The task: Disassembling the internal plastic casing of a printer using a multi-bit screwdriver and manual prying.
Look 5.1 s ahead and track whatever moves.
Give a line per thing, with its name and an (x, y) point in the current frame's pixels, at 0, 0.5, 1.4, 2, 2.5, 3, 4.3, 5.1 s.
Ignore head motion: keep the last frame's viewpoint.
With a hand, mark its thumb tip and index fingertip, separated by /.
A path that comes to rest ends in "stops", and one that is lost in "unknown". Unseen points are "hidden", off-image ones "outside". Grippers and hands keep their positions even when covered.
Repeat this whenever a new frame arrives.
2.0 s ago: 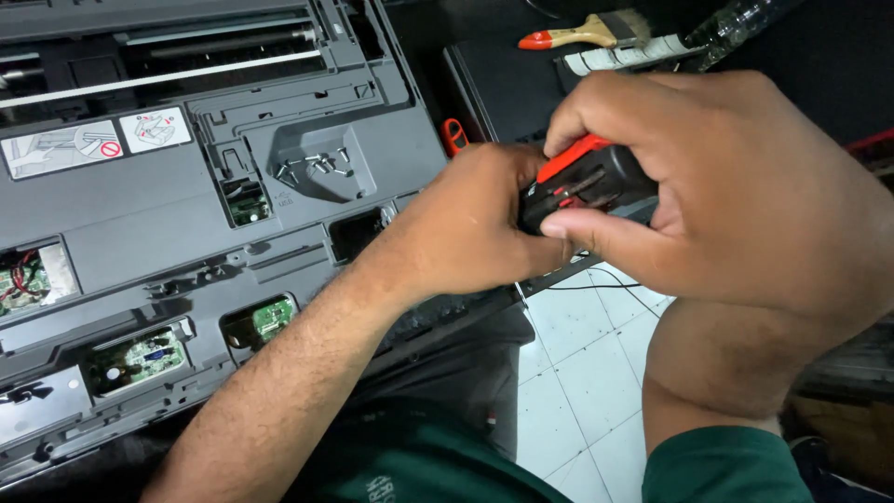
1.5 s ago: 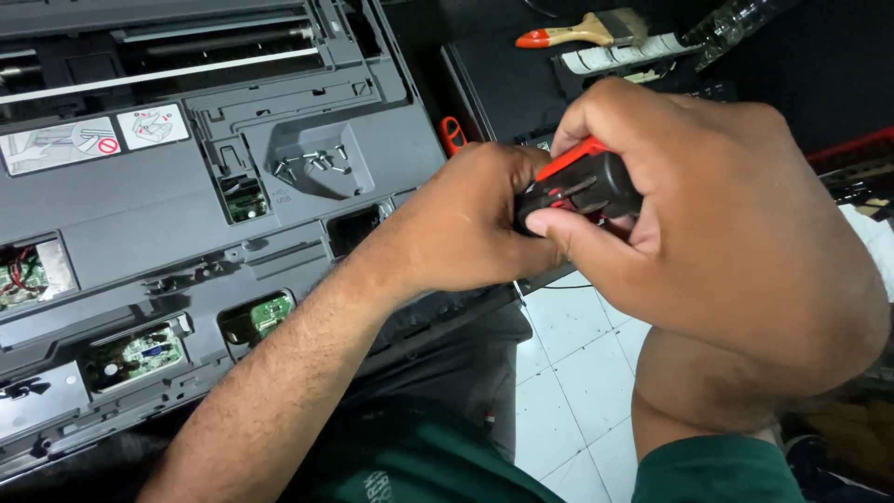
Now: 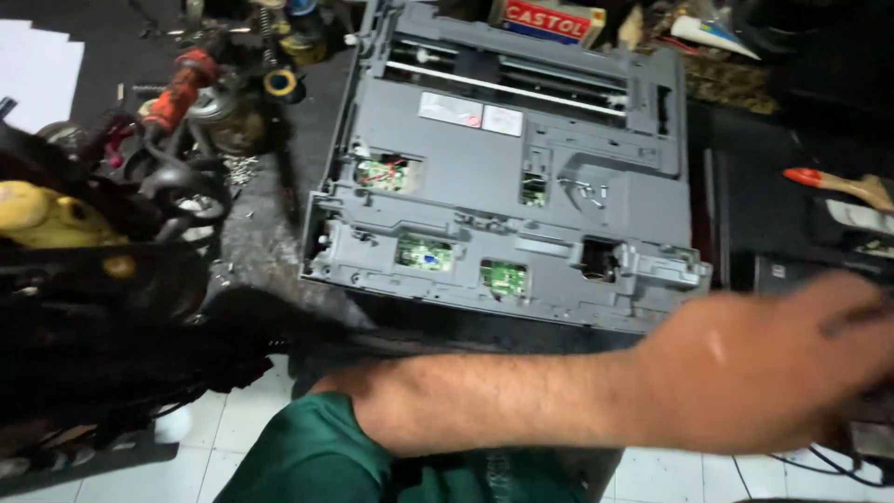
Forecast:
black and red multi-bit screwdriver: (876, 390) (835, 445) outside (872, 343) (866, 348) (886, 378) (770, 348) (718, 321)
left hand: (855, 392)/outside (770, 416)/(814, 371) (657, 385)/(660, 351) (543, 190)/(557, 196) (550, 185)/(565, 191) (578, 180)/(583, 193) (739, 365)/(736, 344) (639, 233)/(630, 239)

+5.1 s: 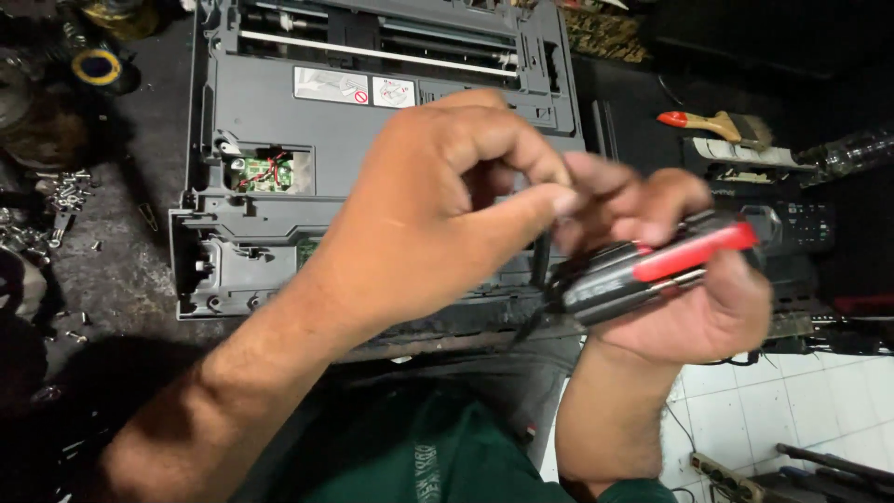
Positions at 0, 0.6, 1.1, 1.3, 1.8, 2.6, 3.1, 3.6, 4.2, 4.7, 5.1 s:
black and red multi-bit screwdriver: (651, 271) (741, 244) (638, 236) (661, 232) (695, 220) (670, 215) (663, 217) (651, 224) (667, 243) (627, 229) (615, 227)
small silver screw: hidden hidden hidden hidden (423, 245) (476, 276) (448, 268) (448, 268) (446, 278) (443, 278) (439, 276)
left hand: (564, 192)/(557, 201) (506, 233)/(513, 217) (556, 220)/(561, 228) (538, 212)/(543, 229) (416, 255)/(434, 248) (475, 288)/(473, 263) (436, 267)/(429, 257) (445, 273)/(428, 262) (459, 290)/(436, 267) (443, 288)/(440, 237) (445, 285)/(446, 240)
right hand: (727, 252)/(659, 245) (857, 238)/(789, 207) (684, 208)/(636, 202) (740, 205)/(678, 193) (794, 196)/(723, 180) (749, 181)/(667, 155) (743, 192)/(668, 163) (731, 216)/(668, 186) (759, 243)/(693, 209) (704, 217)/(639, 195) (680, 224)/(623, 198)

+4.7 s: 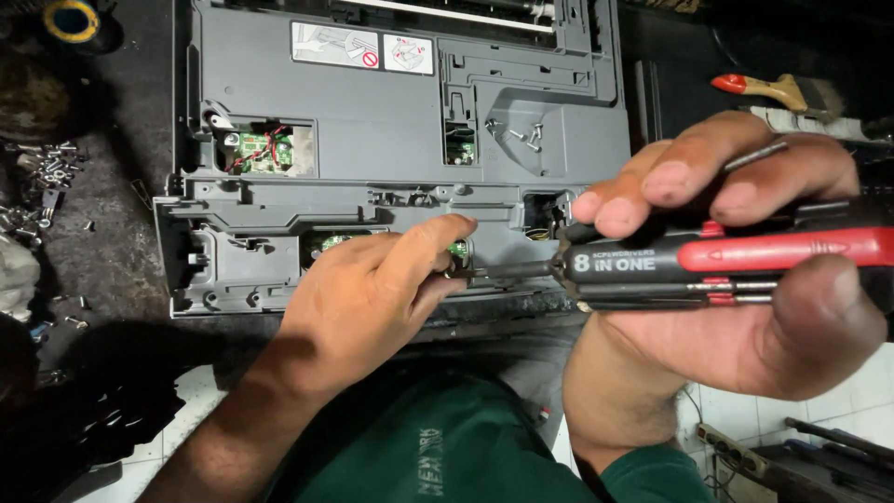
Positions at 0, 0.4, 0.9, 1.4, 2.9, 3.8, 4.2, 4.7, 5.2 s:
black and red multi-bit screwdriver: (712, 261) (699, 262) (672, 312) (675, 291) (579, 186) (592, 241) (565, 233) (565, 236) (574, 271)
small silver screw: (461, 274) (457, 273) (460, 285) (466, 312) hidden hidden hidden hidden hidden
left hand: (461, 283)/(459, 229) (463, 282)/(467, 233) (462, 292)/(473, 232) (459, 281)/(474, 234) (462, 271)/(452, 265) (469, 274)/(461, 266) (446, 263)/(461, 213) (474, 270)/(457, 152) (462, 280)/(472, 231)
right hand: (835, 260)/(733, 215) (805, 273)/(712, 222) (740, 348)/(646, 286) (752, 319)/(663, 257) (621, 189)/(568, 176) (579, 225)/(535, 202) (490, 241)/(452, 138) (502, 254)/(469, 160) (483, 305)/(494, 252)

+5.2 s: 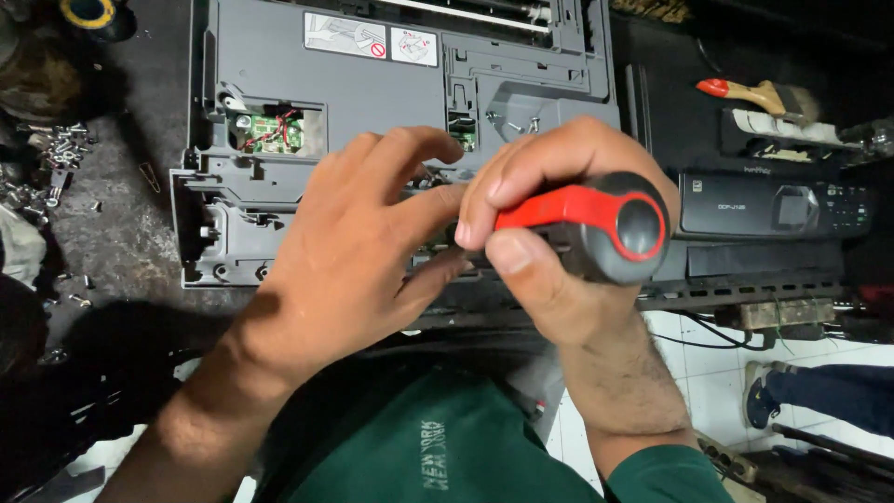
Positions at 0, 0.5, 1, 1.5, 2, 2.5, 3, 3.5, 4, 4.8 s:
black and red multi-bit screwdriver: (573, 226) (576, 242) (548, 247) (544, 221) (589, 261) (546, 221) (467, 219) (515, 248) (522, 276) (510, 243)
left hand: (465, 250)/(476, 200) (526, 299)/(506, 238) (496, 306)/(515, 284) (537, 285)/(538, 253) (538, 290)/(502, 229) (528, 272)/(530, 215) (551, 227)/(493, 201) (503, 286)/(521, 262) (543, 299)/(535, 255) (516, 273)/(535, 238)
right hand: (494, 235)/(502, 198) (493, 260)/(499, 213) (493, 282)/(513, 196) (472, 254)/(554, 194) (554, 256)/(534, 217) (521, 248)/(511, 203) (462, 275)/(462, 225) (494, 272)/(506, 217) (508, 296)/(530, 235) (454, 301)/(496, 239)

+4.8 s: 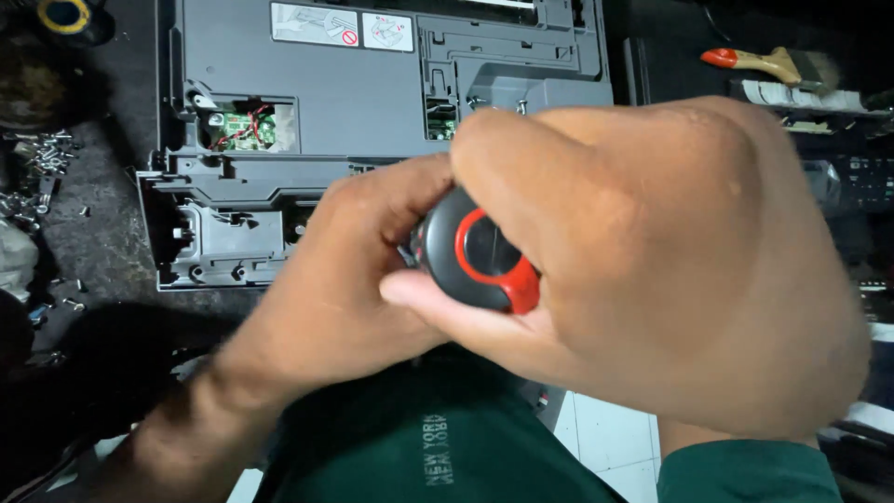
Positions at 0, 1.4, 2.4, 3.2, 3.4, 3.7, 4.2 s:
black and red multi-bit screwdriver: (472, 251) (486, 253) (468, 277) (461, 267) (470, 264) (465, 276) (444, 258)
left hand: (483, 281)/(500, 244) (498, 288)/(492, 254) (469, 308)/(505, 264) (482, 279)/(492, 273) (466, 280)/(446, 275) (474, 301)/(480, 270) (450, 289)/(460, 276)
right hand: (414, 315)/(453, 249) (395, 310)/(460, 240) (403, 280)/(489, 207) (413, 272)/(514, 202) (389, 271)/(494, 203) (407, 293)/(518, 230) (389, 316)/(504, 261)

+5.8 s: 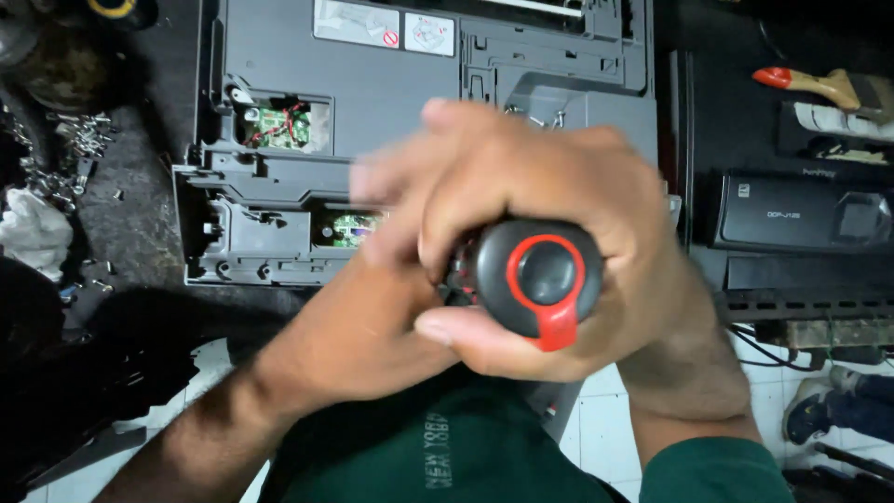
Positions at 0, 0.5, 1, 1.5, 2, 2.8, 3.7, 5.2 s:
black and red multi-bit screwdriver: (520, 277) (716, 367) (834, 408) (839, 378) (851, 306) (847, 384) (735, 395) (806, 338)
left hand: (506, 301)/(533, 261) (472, 380)/(470, 196) (400, 301)/(448, 314) (423, 304)/(444, 322) (421, 307)/(459, 315) (649, 421)/(616, 452) (699, 401)/(629, 419) (693, 342)/(680, 259)
right hand: (401, 324)/(435, 257) (773, 372)/(672, 356) (706, 429)/(712, 440) unknown

